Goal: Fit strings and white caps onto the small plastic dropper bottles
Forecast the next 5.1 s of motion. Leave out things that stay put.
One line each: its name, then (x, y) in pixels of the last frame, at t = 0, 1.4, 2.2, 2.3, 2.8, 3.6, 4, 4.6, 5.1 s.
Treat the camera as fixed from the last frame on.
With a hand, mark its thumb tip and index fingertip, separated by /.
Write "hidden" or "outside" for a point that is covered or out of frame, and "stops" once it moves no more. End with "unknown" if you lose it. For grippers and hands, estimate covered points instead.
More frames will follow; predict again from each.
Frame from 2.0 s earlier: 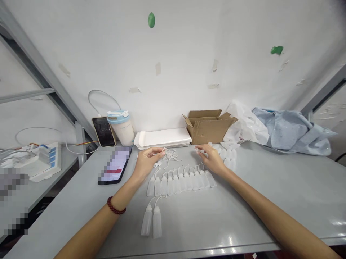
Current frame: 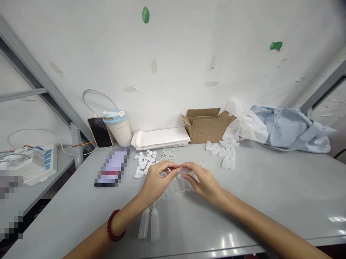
translucent plastic dropper bottle: (185, 171) (182, 169) (182, 172) (182, 171) (184, 174) (163, 231) (159, 226) stops
white cap with string: (178, 169) (178, 165) (179, 165) (180, 165) (184, 165) (161, 211) stops
left hand: (179, 169)/(182, 169) (177, 167)/(179, 164) (179, 170)/(179, 161) (179, 170)/(178, 162) (185, 182)/(188, 169) (156, 242)/(166, 217) (153, 237)/(162, 213) (149, 242)/(154, 208) (159, 168)/(160, 168)
right hand: (185, 174)/(179, 167) (183, 174)/(180, 166) (182, 177)/(178, 165) (182, 177)/(179, 164) (183, 174)/(180, 166) (184, 169)/(185, 182) (185, 169)/(185, 181) (185, 167)/(186, 180) (197, 154)/(195, 157)

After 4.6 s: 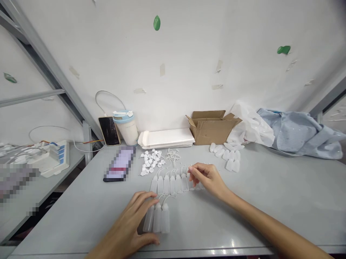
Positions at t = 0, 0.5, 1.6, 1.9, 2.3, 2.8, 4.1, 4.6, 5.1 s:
translucent plastic dropper bottle: hidden hidden (211, 147) (210, 149) (205, 155) (198, 165) (189, 173) (189, 173) (191, 177)
white cap with string: hidden hidden (161, 159) (165, 160) (176, 163) (188, 166) (184, 171) (184, 171) (189, 166)
left hand: (154, 236)/(160, 204) (165, 166)/(166, 166) (165, 157)/(164, 164) (166, 157)/(166, 163) (174, 162)/(174, 170) (181, 168)/(182, 175) (185, 172)/(185, 174) (185, 173)/(185, 174) (191, 186)/(192, 168)
right hand: (190, 167)/(191, 179) (201, 154)/(200, 158) (213, 153)/(208, 151) (211, 151)/(207, 147) (203, 156)/(199, 153) (196, 165)/(193, 162) (190, 177)/(186, 170) (191, 177)/(185, 169) (193, 170)/(183, 167)

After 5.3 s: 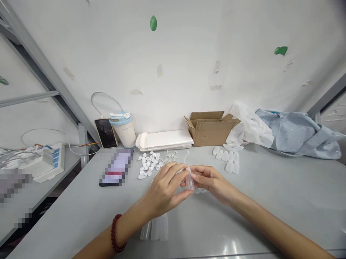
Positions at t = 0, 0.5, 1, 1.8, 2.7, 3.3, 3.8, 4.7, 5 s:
translucent plastic dropper bottle: (189, 181) (190, 196) (175, 238) (173, 227) stops
white cap with string: (188, 170) (188, 183) (175, 217) (173, 209) (170, 211) stops
translucent plastic dropper bottle: hidden hidden hidden hidden (214, 151) (210, 154) (207, 155) (186, 180) (188, 180)
white cap with string: hidden hidden hidden hidden hidden (163, 163) (170, 164) (180, 176) (182, 177)
left hand: (191, 190)/(192, 174) (190, 200)/(194, 187) (176, 258)/(182, 229) (174, 245)/(181, 218) (163, 168)/(170, 168) (164, 164)/(168, 165) (172, 168)/(173, 170) (182, 178)/(182, 180) (183, 180)/(184, 179)
right hand: (192, 174)/(181, 172) (188, 191)/(186, 193) (191, 195)/(200, 210) (198, 165)/(196, 174) (217, 155)/(210, 150) (213, 156)/(204, 151) (203, 156)/(200, 153) (188, 186)/(182, 175) (189, 185)/(182, 176)

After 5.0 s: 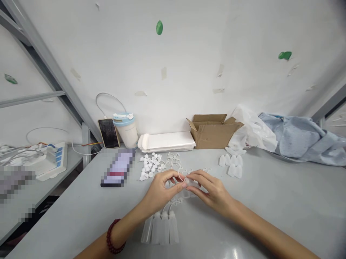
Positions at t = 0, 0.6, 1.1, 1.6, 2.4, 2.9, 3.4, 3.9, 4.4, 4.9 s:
translucent plastic dropper bottle: (190, 183) (189, 185) (188, 180) (188, 183) (187, 234) (181, 229) stops
white cap with string: (184, 180) (183, 181) (183, 176) (187, 173) (186, 215) (180, 210) (180, 212) stops
left hand: (185, 183)/(186, 181) (185, 182)/(187, 183) (178, 176)/(178, 169) (189, 192)/(190, 179) (186, 250)/(190, 223) (178, 245)/(185, 226) (177, 248)/(187, 225) (152, 162)/(157, 161) (163, 164)/(169, 164) (162, 167)/(171, 167)
right hand: (191, 188)/(185, 179) (188, 190)/(184, 182) (190, 185)/(186, 176) (189, 181)/(187, 176) (199, 169)/(199, 180) (199, 167)/(200, 177) (201, 165)/(201, 175) (207, 158)/(207, 169) (222, 156)/(216, 156) (228, 158)/(220, 159)

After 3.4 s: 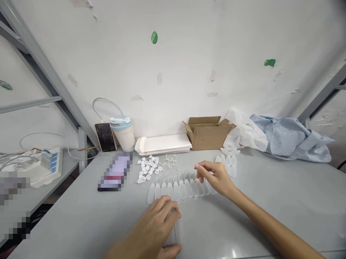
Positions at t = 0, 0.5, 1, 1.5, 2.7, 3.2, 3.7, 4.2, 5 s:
translucent plastic dropper bottle: hidden hidden hidden (218, 162) (188, 169) (186, 176) (184, 178) (187, 180) (188, 183)
white cap with string: hidden hidden hidden (163, 166) (174, 168) (176, 172) (177, 175) (180, 176) (181, 180)
left hand: (175, 248)/(184, 224) (149, 163)/(154, 163) (160, 166)/(166, 166) (159, 169)/(169, 169) (174, 165)/(174, 165) (176, 167)/(177, 168) (176, 170)/(178, 171) (181, 176)/(183, 176) (186, 178)/(180, 184)
right hand: (196, 165)/(197, 176) (202, 159)/(203, 169) (218, 157)/(211, 157) (223, 158)/(215, 160) (196, 175)/(191, 177) (194, 180)/(190, 184) (192, 181)/(189, 186) (194, 182)/(190, 188) (188, 186)/(184, 180)

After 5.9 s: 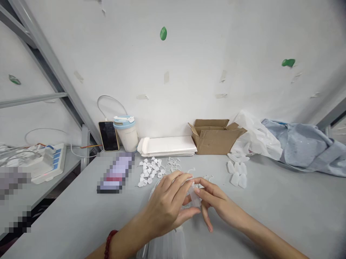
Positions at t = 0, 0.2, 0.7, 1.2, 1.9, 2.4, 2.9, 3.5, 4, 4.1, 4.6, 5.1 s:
translucent plastic dropper bottle: (195, 197) (194, 200) (196, 248) (192, 243) stops
white cap with string: (191, 184) (190, 187) hidden hidden (187, 226) stops
translucent plastic dropper bottle: hidden hidden hidden hidden hidden hidden (231, 166) (223, 170) (197, 186) (197, 186) (196, 189) (194, 191)
white cap with string: hidden hidden hidden hidden hidden hidden hidden (163, 166) (185, 185) (186, 184) (187, 186) (186, 187)
left hand: (198, 211)/(197, 184) (197, 208)/(197, 193) outside/(197, 241) outside/(186, 239) (191, 205)/(184, 208) (157, 168)/(163, 166) (159, 166)/(163, 165) (165, 167)/(167, 169) (185, 185)/(188, 190) (186, 186)/(188, 189) (188, 188)/(187, 185) (190, 192)/(188, 189)
right hand: (195, 186)/(185, 184) (193, 190)/(184, 188) (206, 239)/(213, 249) (205, 249)/(200, 245) (205, 240)/(201, 237) (229, 164)/(224, 166) (237, 168)/(234, 168) (228, 175)/(225, 172) (199, 189)/(195, 185) (199, 190)/(194, 186) (197, 193)/(192, 188) (197, 195)/(190, 187)

